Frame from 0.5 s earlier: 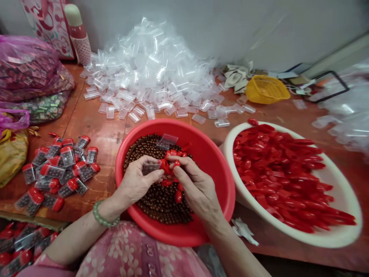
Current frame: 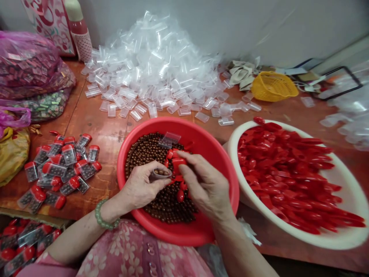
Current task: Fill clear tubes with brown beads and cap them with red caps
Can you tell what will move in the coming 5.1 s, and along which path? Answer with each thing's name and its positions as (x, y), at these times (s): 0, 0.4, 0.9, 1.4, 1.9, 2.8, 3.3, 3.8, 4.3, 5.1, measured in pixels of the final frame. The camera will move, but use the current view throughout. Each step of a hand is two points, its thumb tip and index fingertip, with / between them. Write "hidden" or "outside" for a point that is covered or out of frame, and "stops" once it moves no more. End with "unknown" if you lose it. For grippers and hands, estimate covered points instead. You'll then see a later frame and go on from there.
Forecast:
clear plastic tube: (161, 174) (160, 176) (158, 178) (155, 176) (157, 186) (84, 172) (53, 166) stops
red cap: (178, 164) (167, 169) (164, 171) (160, 169) (159, 175) (89, 163) (60, 158) stops
clear plastic tube: (165, 143) (165, 143) (165, 143) (165, 143) (165, 143) (165, 143) (165, 144) (180, 145) (175, 156) hidden
left hand: (172, 180)/(170, 177) (172, 186)/(174, 181) (177, 187)/(167, 187) (172, 178)/(168, 188) (156, 163)/(159, 175) (77, 150)/(75, 145) (149, 166)/(149, 167) (168, 147)/(167, 151) (172, 164)/(176, 163) (142, 150)/(151, 150)
right hand: (179, 168)/(173, 153) (172, 172)/(164, 166) (163, 180)/(156, 165) (154, 185)/(156, 161) (153, 186)/(156, 166) (182, 149)/(182, 145) (172, 142)/(171, 140) (183, 149)/(180, 149) (178, 164)/(172, 150) (160, 161)/(156, 166)

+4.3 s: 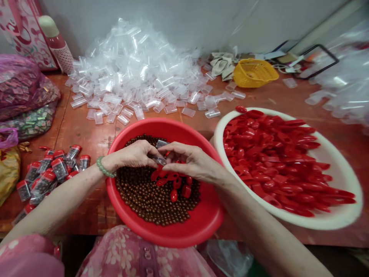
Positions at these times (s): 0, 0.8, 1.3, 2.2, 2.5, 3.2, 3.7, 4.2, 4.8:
clear plastic tube: (160, 159) hidden hidden (134, 164) (134, 169) (130, 163) (137, 170) (139, 171) (133, 169)
red cap: hidden hidden hidden hidden (169, 159) (147, 167) (151, 169) (153, 169) (150, 150)
left hand: (159, 167)/(164, 166) (129, 157)/(139, 155) (134, 160)/(136, 145) (145, 174)/(147, 165) (145, 175)/(148, 171) (148, 169)/(149, 164) (149, 174)/(153, 173) (150, 175)/(151, 176) (142, 182)/(153, 169)
right hand: (163, 166)/(157, 153) (151, 164)/(149, 169) (136, 174)/(132, 174) (161, 175)/(156, 178) (162, 164)/(156, 158) (158, 163)/(153, 165) (161, 155)/(158, 161) (148, 172)/(143, 162) (150, 153)/(149, 143)

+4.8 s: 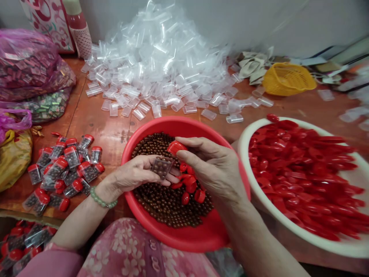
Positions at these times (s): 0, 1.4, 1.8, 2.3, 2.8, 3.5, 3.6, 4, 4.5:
clear plastic tube: (162, 167) (162, 166) (162, 167) (159, 163) (154, 170) (149, 182) (148, 183) hidden hidden
red cap: (177, 148) (180, 149) (168, 158) (162, 153) (158, 155) (148, 170) (146, 172) (85, 151) hidden
clear plastic tube: (180, 146) (180, 146) (180, 146) (180, 146) (180, 146) (180, 146) (180, 146) (177, 144) (168, 147)
left hand: (167, 182)/(178, 169) (173, 174)/(178, 163) (178, 178)/(176, 173) (168, 168)/(168, 170) (165, 159)/(171, 160) (145, 162)/(151, 165) (144, 166)/(148, 166) (81, 148)/(87, 149) (121, 149)/(118, 142)
right hand: (177, 152)/(177, 141) (181, 153)/(182, 143) (170, 162)/(169, 154) (156, 170)/(160, 149) (143, 183)/(154, 148) (146, 184)/(142, 162) (145, 187)/(140, 165) (180, 150)/(179, 143) (166, 144)/(165, 141)

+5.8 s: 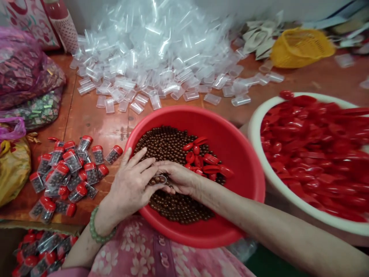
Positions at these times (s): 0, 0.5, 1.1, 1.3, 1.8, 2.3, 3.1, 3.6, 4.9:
clear plastic tube: (160, 179) (161, 165) (166, 165) (161, 166) (162, 165) (157, 166) (158, 167) (165, 169) (160, 164)
red cap: hidden hidden hidden (182, 138) (192, 136) (183, 151) (198, 147) (164, 153) (161, 153)
left hand: (159, 183)/(161, 168) (169, 173)/(172, 164) (177, 174)/(177, 168) (174, 172)/(171, 170) (179, 173)/(173, 169) (185, 173)/(167, 166) (170, 184)/(174, 162) (169, 179)/(182, 168) (177, 171)/(175, 169)
right hand: (153, 173)/(150, 173) (173, 162)/(166, 163) (192, 143)/(185, 145) (191, 144)/(185, 144) (188, 144)/(186, 127) (175, 152)/(170, 145) (192, 153)/(189, 138) (166, 152)/(160, 146) (165, 154)/(166, 152)

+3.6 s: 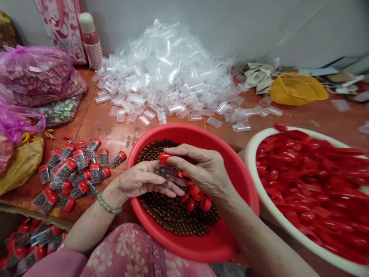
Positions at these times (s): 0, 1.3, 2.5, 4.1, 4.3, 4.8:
clear plastic tube: (164, 172) (161, 168) (146, 183) hidden hidden hidden
red cap: (165, 158) (163, 159) (144, 173) hidden hidden hidden
bunch of clear plastic tubes: hidden hidden hidden (171, 110) (174, 105) (198, 116)
left hand: (167, 182)/(180, 175) (175, 174)/(173, 175) (145, 165)/(150, 170) (168, 122)/(172, 105) (168, 109)/(173, 103) (183, 118)/(196, 113)
right hand: (167, 159)/(163, 152) (167, 161)/(167, 158) (147, 182)/(139, 170) (164, 112)/(166, 100) (168, 109)/(171, 97) (193, 126)/(193, 105)

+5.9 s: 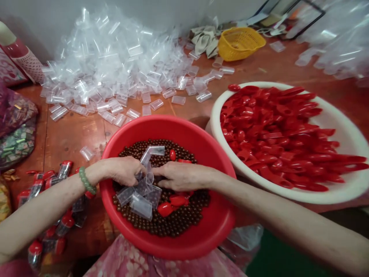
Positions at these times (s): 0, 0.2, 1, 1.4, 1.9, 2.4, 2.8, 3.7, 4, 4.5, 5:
bunch of clear plastic tubes: (144, 185) (143, 175) (152, 150) (160, 149) stops
clear plastic tube: hidden hidden hidden (125, 165) (138, 178) hidden hidden (149, 178) (147, 174) (149, 173) (145, 166)
red cap: hidden hidden hidden hidden hidden hidden (179, 194) (160, 184) (163, 178) (166, 163) (162, 164)
red cap: hidden hidden hidden hidden hidden hidden hidden (173, 185) (174, 185) (166, 179) (166, 178)
left hand: (134, 181)/(143, 185) (136, 165)/(144, 169) (134, 151)/(142, 145) (135, 170)/(133, 153) (147, 193)/(148, 161) (137, 174)/(135, 177) (146, 196)/(154, 199) (159, 196)/(158, 181) (162, 189)/(158, 179) (170, 185)/(168, 176) (160, 171)/(158, 167)
right hand: (161, 182)/(147, 182) (158, 162)/(147, 166) (145, 180)/(136, 174) (137, 178)/(128, 174) (144, 183)/(138, 174) (166, 172)/(162, 170) (179, 183)/(173, 182) (172, 191)/(174, 192) (173, 191)/(171, 194) (166, 185)/(167, 191) (166, 179)/(174, 191)

